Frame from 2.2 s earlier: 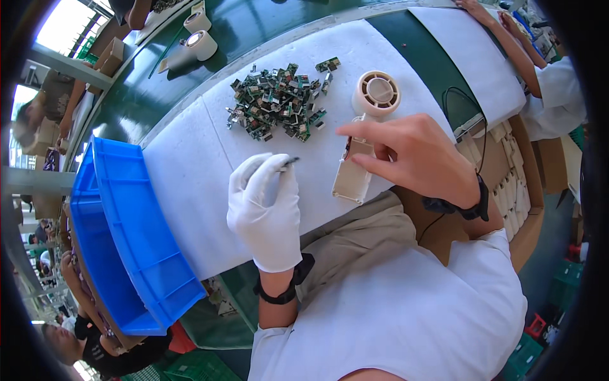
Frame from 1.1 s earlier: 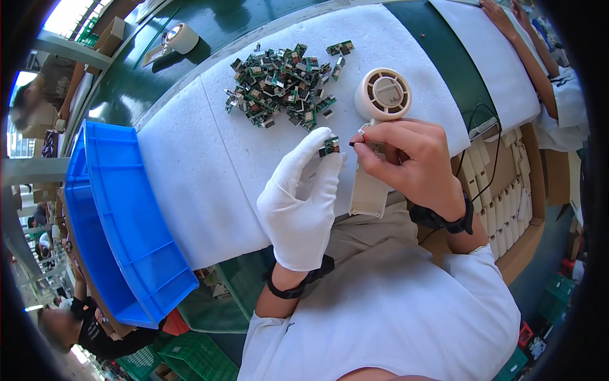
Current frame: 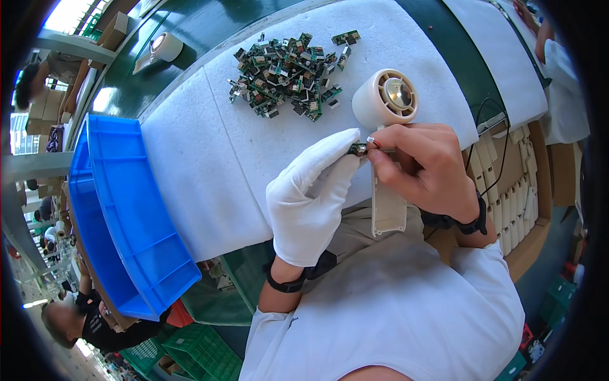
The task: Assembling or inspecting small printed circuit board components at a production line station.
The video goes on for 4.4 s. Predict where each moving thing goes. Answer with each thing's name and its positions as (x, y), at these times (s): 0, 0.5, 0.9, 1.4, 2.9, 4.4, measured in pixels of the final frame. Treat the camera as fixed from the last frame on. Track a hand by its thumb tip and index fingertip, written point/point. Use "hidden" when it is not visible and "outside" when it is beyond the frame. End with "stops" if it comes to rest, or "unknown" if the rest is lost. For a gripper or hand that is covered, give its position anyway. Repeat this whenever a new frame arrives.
cream handheld fan housing: (386, 143) (388, 146) (390, 147) (387, 136) (388, 140) (223, 10)
small green circuit board: (358, 150) (363, 160) (369, 162) (363, 154) (374, 155) hidden
left hand: (353, 164)/(348, 135) (356, 173)/(358, 142) (358, 175)/(363, 144) (355, 167)/(354, 137) (365, 176)/(371, 145) (297, 155)/(291, 159)
right hand: (377, 152)/(378, 148) (383, 161)/(383, 153) (380, 166)/(383, 152) (379, 154)/(378, 142) (377, 161)/(375, 151) (199, 21)/(215, 13)

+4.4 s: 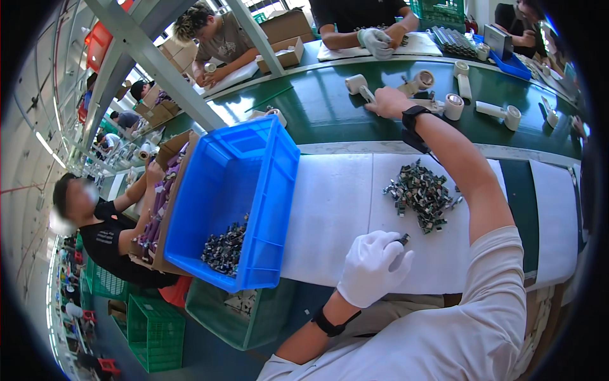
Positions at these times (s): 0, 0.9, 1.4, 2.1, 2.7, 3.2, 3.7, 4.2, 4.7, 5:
cream handheld fan housing: (363, 90) (496, 247) (477, 248) (477, 248) (477, 248) (477, 248) (472, 254) (467, 258) (469, 263) (467, 267)
small green circuit board: (403, 240) (407, 250) (393, 251) (395, 246) (451, 281) (443, 284) (441, 272) (439, 260) (445, 260) (448, 266)
left hand: (402, 248)/(401, 249) (397, 256)/(405, 246) (391, 255)/(398, 243) (391, 253)/(400, 239) (443, 285)/(458, 269) (434, 287)/(449, 273) (428, 305)/(451, 299) (434, 272)/(441, 252) (438, 270)/(446, 248) (438, 274)/(447, 255)
right hand: (369, 106)/(381, 106) (490, 291)/(485, 286) (434, 290)/(451, 294) (422, 358)/(425, 354) (419, 327)/(422, 322) (466, 278)/(469, 262) (460, 273)/(459, 263) (453, 272)/(454, 263) (458, 271)/(457, 262) (456, 275)/(459, 267)

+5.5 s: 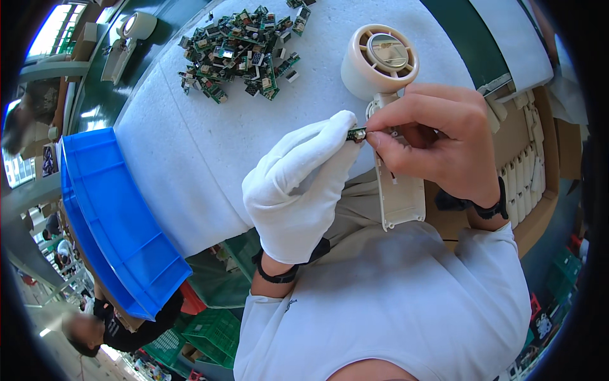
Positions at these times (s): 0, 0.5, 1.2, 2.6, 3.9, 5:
cream handheld fan housing: (390, 119) (382, 126) (378, 126) (371, 117) (372, 117) (116, 49)
small green circuit board: (357, 135) (350, 141) (356, 145) (342, 118) (352, 128) hidden
left hand: (349, 151)/(344, 121) (343, 155)/(336, 122) (345, 159)/(346, 129) (337, 137)/(330, 103) (345, 153)/(346, 123) (208, 96)/(188, 72)
right hand: (380, 141)/(376, 129) (373, 148)/(368, 132) (367, 152)/(369, 133) (369, 123)/(355, 103) (363, 143)/(399, 133) outside

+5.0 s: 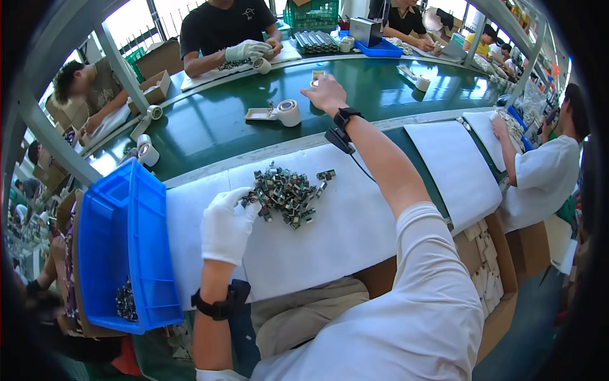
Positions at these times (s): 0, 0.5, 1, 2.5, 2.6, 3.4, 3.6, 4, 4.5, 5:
cream handheld fan housing: (318, 81) (305, 82) (358, 137) (355, 217) (355, 217) (357, 224) (358, 224) (359, 225) (356, 224) (353, 226)
small green circuit board: hidden (285, 248) (285, 247) hidden hidden (346, 263) (346, 265) hidden hidden hidden
small green circuit board: hidden (309, 246) (309, 246) (308, 248) (305, 214) hidden hidden hidden hidden hidden
left hand: (253, 210)/(246, 188) (291, 257)/(283, 240) (287, 261)/(289, 241) (279, 272)/(280, 249) (276, 274)/(277, 255) (336, 271)/(344, 256) (338, 272)/(348, 257) (337, 274)/(349, 259) (337, 276)/(350, 258) (340, 283)/(353, 267)
right hand: (299, 96)/(311, 84) (303, 102)/(311, 84) (391, 162)/(376, 137) (324, 246)/(313, 237) (324, 230)/(313, 222) (352, 243)/(346, 228) (354, 242)/(349, 233) (353, 234)/(352, 224) (353, 234)/(348, 227) (347, 230)/(347, 221)

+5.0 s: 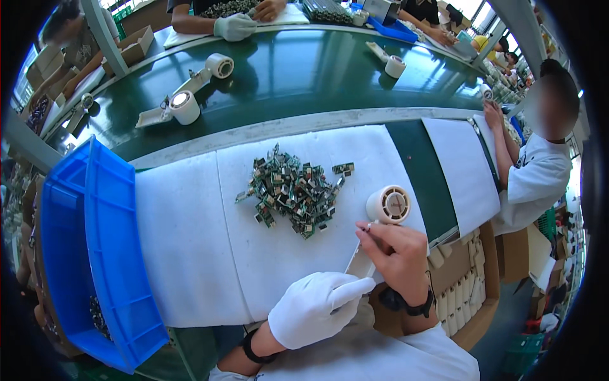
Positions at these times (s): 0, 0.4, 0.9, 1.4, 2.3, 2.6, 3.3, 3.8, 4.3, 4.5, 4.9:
cream handheld fan housing: (376, 233) (375, 236) (375, 236) (377, 253) (369, 258) (367, 263) (379, 256) (377, 259) (379, 257) (372, 259) (369, 262)
small green circuit board: hidden hidden hidden (340, 260) (353, 254) (351, 258) (355, 258) (349, 260) (356, 249) (351, 248) (355, 250)
left hand: (353, 296)/(374, 281) (352, 298)/(371, 283) (346, 283)/(357, 265) (334, 267)/(341, 247) (344, 264)/(347, 243) (341, 269)/(347, 247) (345, 269)/(353, 251) (338, 273)/(347, 255) (340, 258)/(347, 238) stops
right hand: (363, 234)/(365, 224) (359, 249)/(357, 241) (358, 241)/(361, 233) (358, 261)/(356, 258) (365, 259)/(364, 255) (365, 263)/(365, 258) (366, 264)/(364, 258) (353, 268)/(352, 261) (364, 258)/(363, 248) (367, 258)/(366, 249) (369, 260)/(369, 254)

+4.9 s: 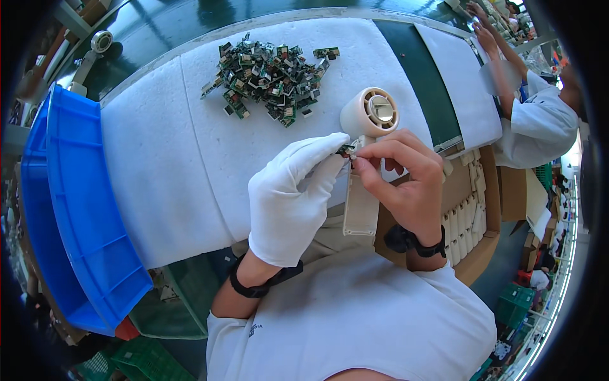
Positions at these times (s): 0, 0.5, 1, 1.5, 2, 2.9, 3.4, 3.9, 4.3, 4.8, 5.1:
cream handheld fan housing: (364, 155) (368, 150) (378, 140) (359, 151) (384, 111) outside stops
small green circuit board: (346, 150) (356, 153) (366, 155) (362, 150) (367, 122) hidden hidden hidden hidden hidden hidden
small green circuit board: hidden hidden hidden hidden hidden (279, 166) (293, 190) (297, 192) stops
left hand: (331, 164)/(335, 137) (338, 166)/(346, 139) (343, 182)/(362, 142) (340, 180)/(355, 144) (237, 113)/(219, 113) (280, 178)/(273, 165) (292, 196)/(292, 177) (291, 197)/(293, 180) stops
right hand: (364, 162)/(363, 154) (366, 157)/(365, 148) (367, 164)/(366, 154) (361, 166)/(363, 153) (388, 88)/(362, 48) (357, 95)/(343, 71) (404, 145)/(392, 143) (405, 151)/(390, 150) (413, 148)/(397, 146) (414, 155)/(396, 152) (414, 153)/(397, 152)

